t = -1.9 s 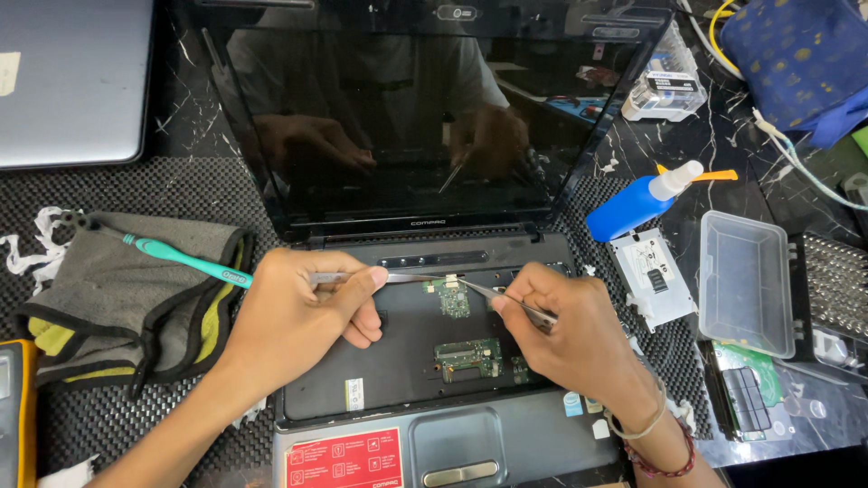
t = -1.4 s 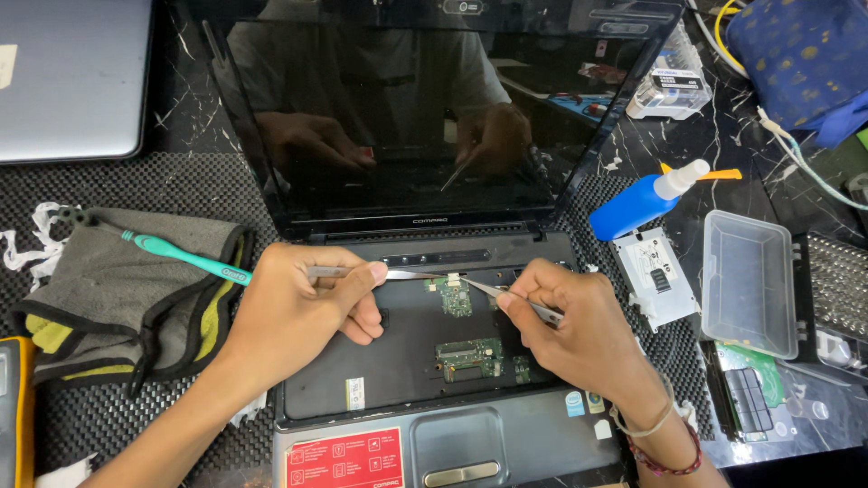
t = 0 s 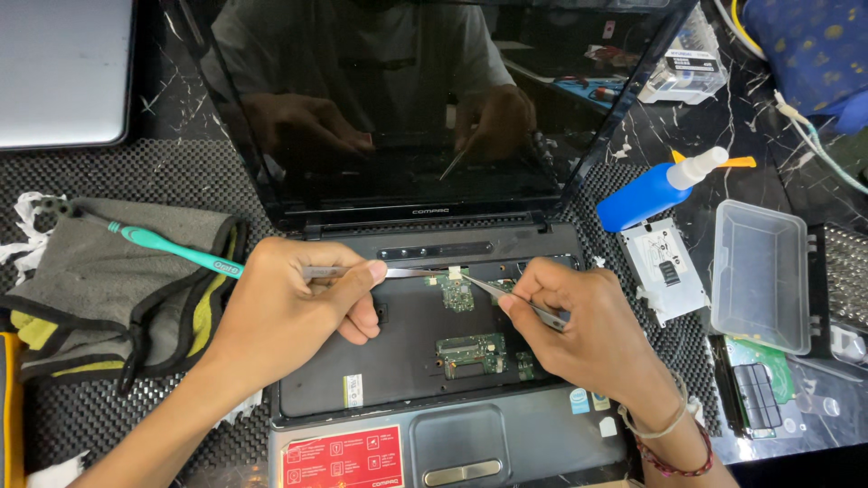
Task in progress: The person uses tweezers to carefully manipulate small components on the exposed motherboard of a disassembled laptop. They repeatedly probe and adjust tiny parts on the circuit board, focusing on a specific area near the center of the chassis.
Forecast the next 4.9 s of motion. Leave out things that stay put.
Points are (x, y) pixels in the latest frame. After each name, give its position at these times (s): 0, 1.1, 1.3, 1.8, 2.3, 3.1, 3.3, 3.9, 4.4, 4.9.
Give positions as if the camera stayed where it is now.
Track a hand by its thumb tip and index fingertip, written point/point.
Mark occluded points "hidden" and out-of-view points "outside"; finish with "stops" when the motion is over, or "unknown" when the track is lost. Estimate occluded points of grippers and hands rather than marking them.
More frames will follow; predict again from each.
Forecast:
silver metal tweezers: (514, 300) (518, 292) (518, 291) (518, 290) (521, 285) stops
left hand: (383, 266)/(374, 315) (384, 264)/(376, 309) (386, 262)/(384, 301) (384, 261)/(385, 299) (384, 261)/(387, 291) stops
right hand: (506, 299)/(532, 319) (507, 289)/(519, 314) (506, 289)/(516, 313) (508, 290)/(520, 312) (511, 282)/(516, 308) (511, 274)/(524, 297) (510, 273)/(525, 301) (504, 280)/(514, 311) (522, 285)/(507, 290) (519, 283)/(503, 286)

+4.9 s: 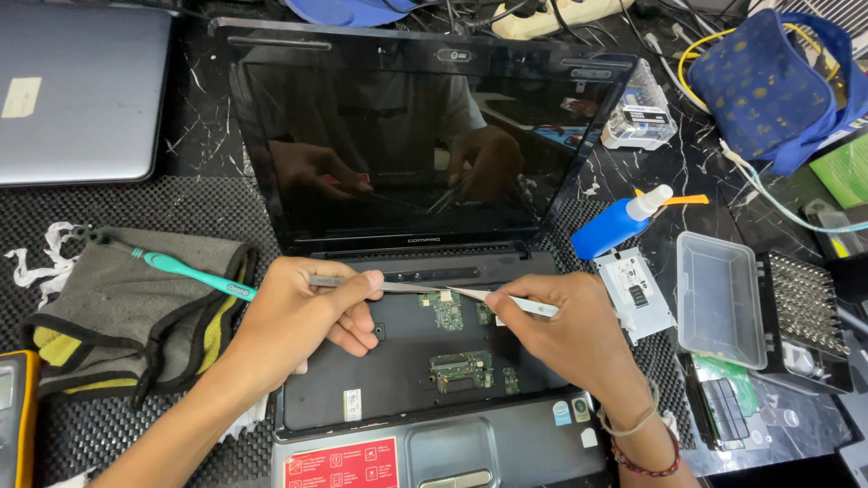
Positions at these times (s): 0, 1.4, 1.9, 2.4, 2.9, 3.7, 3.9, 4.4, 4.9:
left hand: (379, 280)/(387, 303) (374, 266)/(378, 297) (375, 285)/(378, 316) (379, 281)/(381, 316) (374, 289)/(379, 324) (377, 289)/(380, 328) (375, 291)/(380, 328) (374, 285)/(381, 315) (376, 288)/(381, 324)
right hand: (502, 302)/(488, 305) (485, 303)/(497, 305) (501, 303)/(502, 317) (498, 295)/(505, 321) (497, 299)/(512, 326) (501, 304)/(505, 325) stops

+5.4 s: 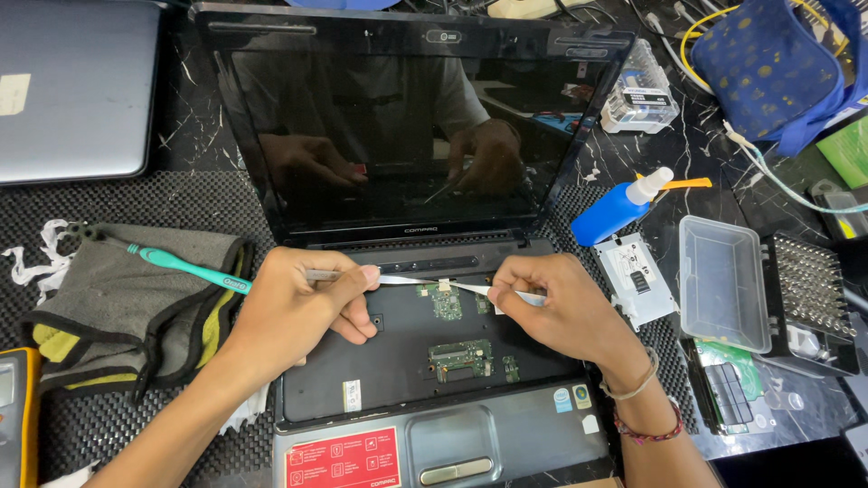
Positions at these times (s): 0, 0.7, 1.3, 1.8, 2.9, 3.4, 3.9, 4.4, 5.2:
silver metal tweezers: (372, 278) (371, 278) (365, 282) (368, 267) (373, 267) (372, 266) (389, 274) (437, 283) (413, 260)
silver metal tweezers: (498, 293) (500, 293) (508, 286) (513, 280) (507, 282) (506, 282) (495, 278) (474, 272) (472, 275)
left hand: (369, 275)/(375, 309) (369, 275)/(376, 303) (369, 282)/(375, 297) (370, 263)/(374, 268) (373, 256)/(372, 272) (375, 258)/(374, 271) (385, 271)/(386, 265) (445, 279)/(446, 278) (427, 288)/(424, 260)
right hand: (499, 290)/(507, 313) (497, 290)/(509, 314) (521, 289)/(507, 298) (514, 287)/(513, 290) (508, 286)/(506, 302) (510, 285)/(509, 299) (505, 296)/(496, 278) (482, 272)/(470, 270) (482, 291)/(471, 314)

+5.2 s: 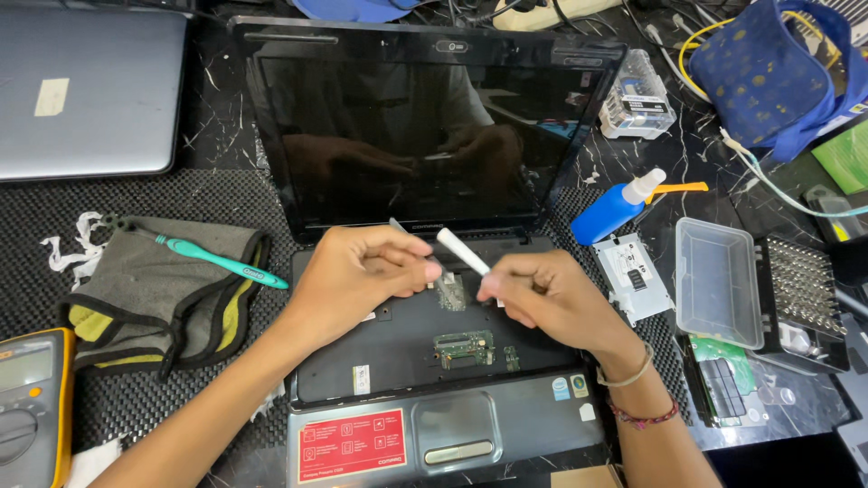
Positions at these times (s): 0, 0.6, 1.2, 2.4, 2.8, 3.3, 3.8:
silver metal tweezers: (422, 252) (401, 258) (391, 265) stops
silver metal tweezers: (477, 266) (515, 253) (513, 255) stops
left hand: (434, 278)/(432, 252) (405, 273)/(363, 219) (408, 277)/(393, 264) (389, 277)/(401, 285) stops
right hand: (486, 281)/(475, 302) (497, 256)/(491, 269) (495, 259)/(488, 270) (494, 260)/(485, 268) stops

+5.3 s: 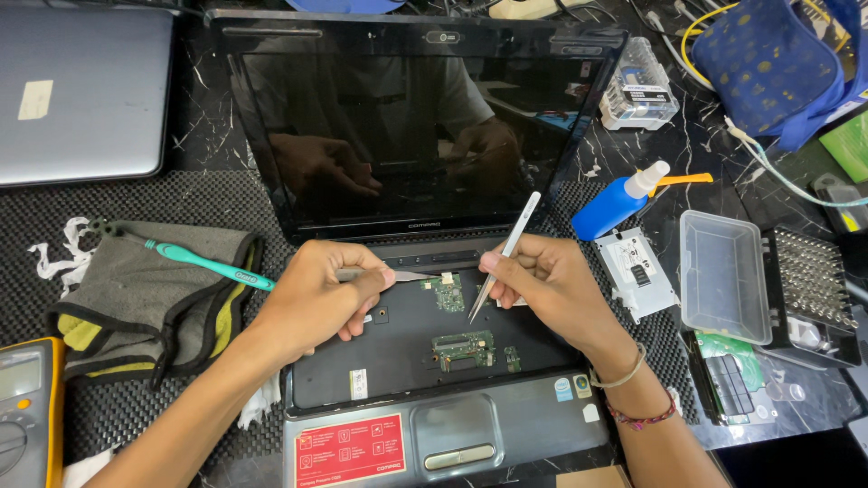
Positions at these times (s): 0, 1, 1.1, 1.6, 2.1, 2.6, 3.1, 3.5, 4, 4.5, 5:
silver metal tweezers: (505, 255) (490, 263) (482, 274) (520, 242) (513, 253) (516, 249) (515, 250) (514, 251) (515, 251) (505, 259) (506, 254)
left hand: (381, 277)/(392, 297) (385, 281)/(401, 287) (386, 274)/(397, 282) (380, 283)/(391, 279) (387, 285)/(400, 283) (389, 281)/(399, 283) (391, 280)/(397, 284) (392, 280)/(396, 286) (389, 279)/(391, 284) stops
right hand: (486, 259)/(478, 266) (487, 292)/(504, 304) (475, 288)/(498, 309) (502, 247)/(484, 247) (492, 253)/(479, 260) (492, 253)/(480, 260) (491, 252)/(477, 261) (490, 253)/(477, 263) (492, 253)/(476, 264) (481, 255)/(464, 264) (482, 256)/(464, 269)

